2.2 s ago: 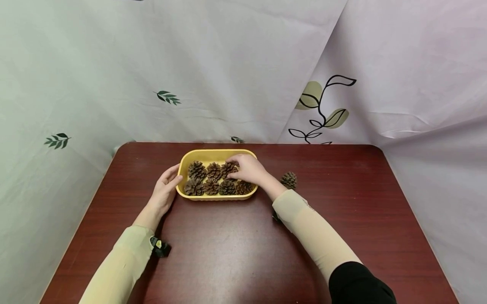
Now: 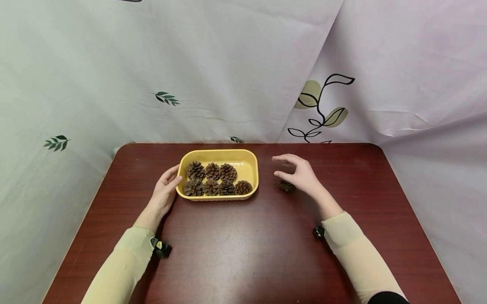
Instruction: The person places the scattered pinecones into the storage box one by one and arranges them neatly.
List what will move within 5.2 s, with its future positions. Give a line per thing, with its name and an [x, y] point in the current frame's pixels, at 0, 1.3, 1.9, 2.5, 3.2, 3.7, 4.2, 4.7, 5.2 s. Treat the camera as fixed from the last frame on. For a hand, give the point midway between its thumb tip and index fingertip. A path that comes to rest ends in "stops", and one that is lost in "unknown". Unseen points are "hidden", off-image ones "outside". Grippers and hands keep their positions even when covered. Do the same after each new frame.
brown pinecone: [287, 184] [287, 184] [287, 184] [287, 182] [287, 180] [285, 176] [278, 167] [266, 160] [252, 163]
right hand: [271, 167] [293, 173] [290, 176] [289, 179] [289, 177] [286, 171] [279, 163] [267, 156] [253, 159]

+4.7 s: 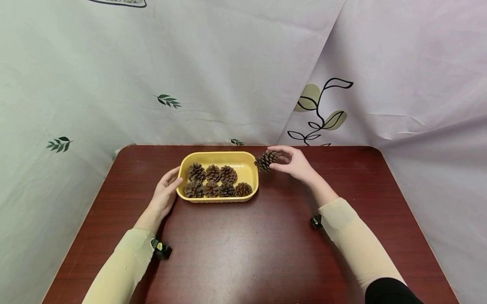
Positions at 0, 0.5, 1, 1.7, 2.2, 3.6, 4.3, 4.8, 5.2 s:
brown pinecone: [266, 161] [253, 165] [247, 168] [246, 171] stops
right hand: [267, 158] [253, 161] [244, 166] [243, 170] stops

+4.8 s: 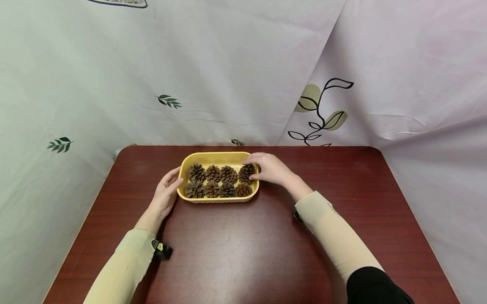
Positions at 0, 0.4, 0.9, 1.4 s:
left hand: [177, 173] [177, 173] [177, 173] [163, 171]
right hand: [242, 172] [242, 171] [252, 167] [281, 172]

